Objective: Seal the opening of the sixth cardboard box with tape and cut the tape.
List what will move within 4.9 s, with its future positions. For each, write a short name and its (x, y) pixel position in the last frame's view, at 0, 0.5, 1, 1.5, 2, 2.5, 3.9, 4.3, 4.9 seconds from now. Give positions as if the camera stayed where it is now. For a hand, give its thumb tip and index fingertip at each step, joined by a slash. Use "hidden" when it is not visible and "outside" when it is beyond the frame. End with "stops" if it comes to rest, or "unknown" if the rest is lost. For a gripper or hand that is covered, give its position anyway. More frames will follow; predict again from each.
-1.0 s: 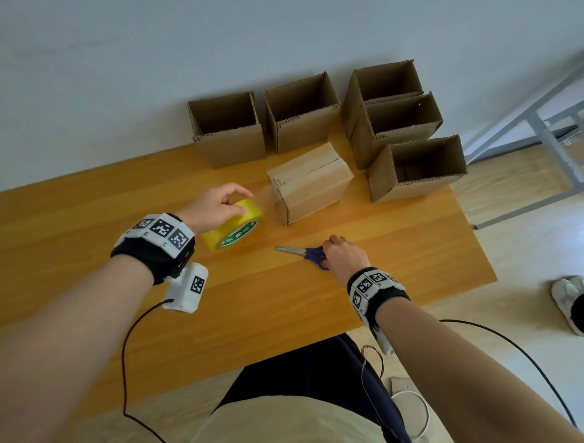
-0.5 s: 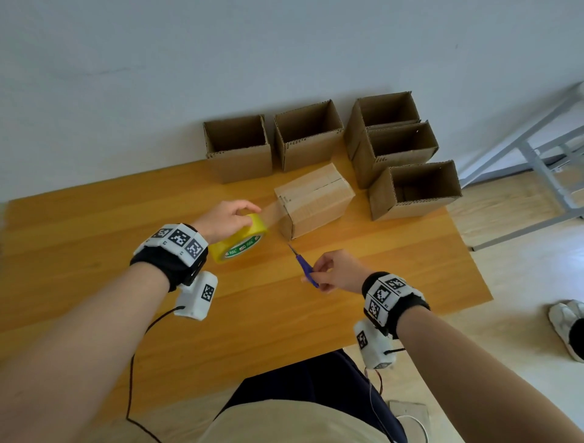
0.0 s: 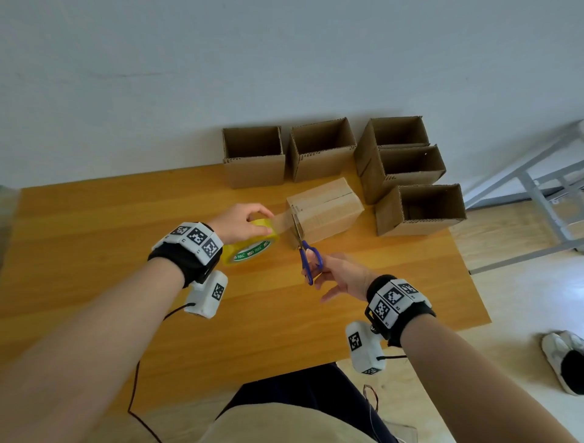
yellow tape roll: (248, 242) (248, 243) (248, 238) (249, 229) (250, 221) (240, 233) (243, 241) stops
left hand: (273, 230)/(276, 218) (273, 230)/(275, 217) (270, 230)/(274, 216) (265, 229)/(275, 218) (254, 226)/(272, 217) (258, 221)/(263, 216) (262, 262)/(258, 240) (271, 238)/(270, 201) (261, 205)/(279, 195)
right hand: (307, 250)/(300, 273) (298, 244)/(296, 266) (299, 247)/(300, 263) (301, 250)/(302, 261) (298, 252)/(302, 262) (300, 250)/(303, 260) (295, 255)/(302, 263) (295, 258)/(302, 264) (293, 263)/(303, 266)

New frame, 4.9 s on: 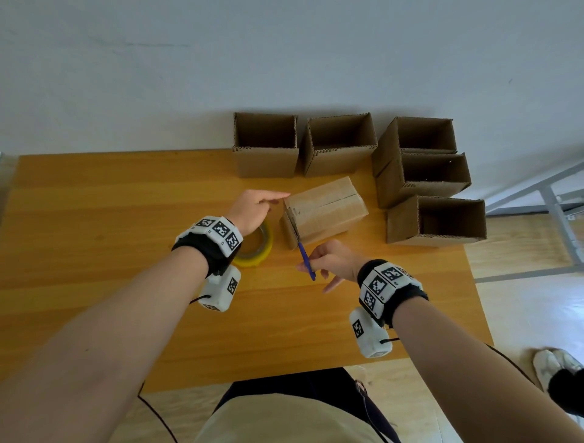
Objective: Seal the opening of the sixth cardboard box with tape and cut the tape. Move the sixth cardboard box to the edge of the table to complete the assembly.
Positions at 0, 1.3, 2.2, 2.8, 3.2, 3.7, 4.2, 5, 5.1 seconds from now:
blue-handled scissors: (303, 252) (304, 269) (306, 275) stops
taped cardboard box: (325, 212) (337, 203) (337, 208) (343, 211) (337, 209) (343, 206) (335, 204) (342, 216) (344, 220)
left hand: (268, 202)/(289, 192) (317, 208)/(305, 185) (299, 227)/(300, 177) (306, 203)/(303, 175) (321, 222)/(314, 190) (321, 218)/(306, 186) (320, 197)/(291, 188) (290, 184)/(289, 200) (291, 188)/(290, 202)
right hand: (296, 267)/(306, 271) (319, 274)/(319, 267) (322, 279)/(319, 278) (333, 229)/(330, 219) (321, 217)/(325, 189) (340, 211)/(354, 183) (338, 197)/(350, 198) (365, 191)/(359, 197) (365, 195)/(361, 199)

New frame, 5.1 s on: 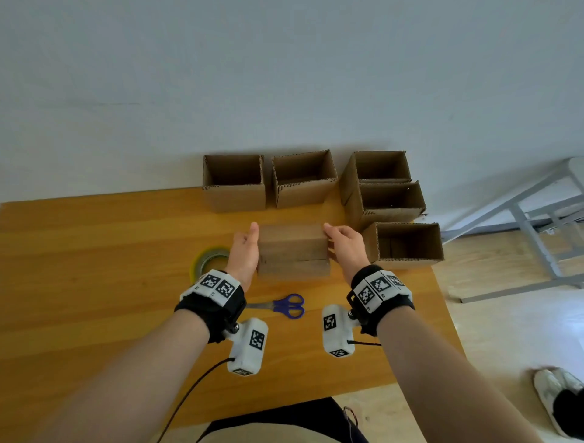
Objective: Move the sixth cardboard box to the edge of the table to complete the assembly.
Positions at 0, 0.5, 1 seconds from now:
taped cardboard box: (293, 250) (298, 247) (305, 220)
left hand: (255, 221)/(257, 234) (261, 218)/(268, 226) (273, 222)/(271, 203)
right hand: (326, 225)/(323, 228) (330, 251)/(332, 237) (330, 220)/(339, 211)

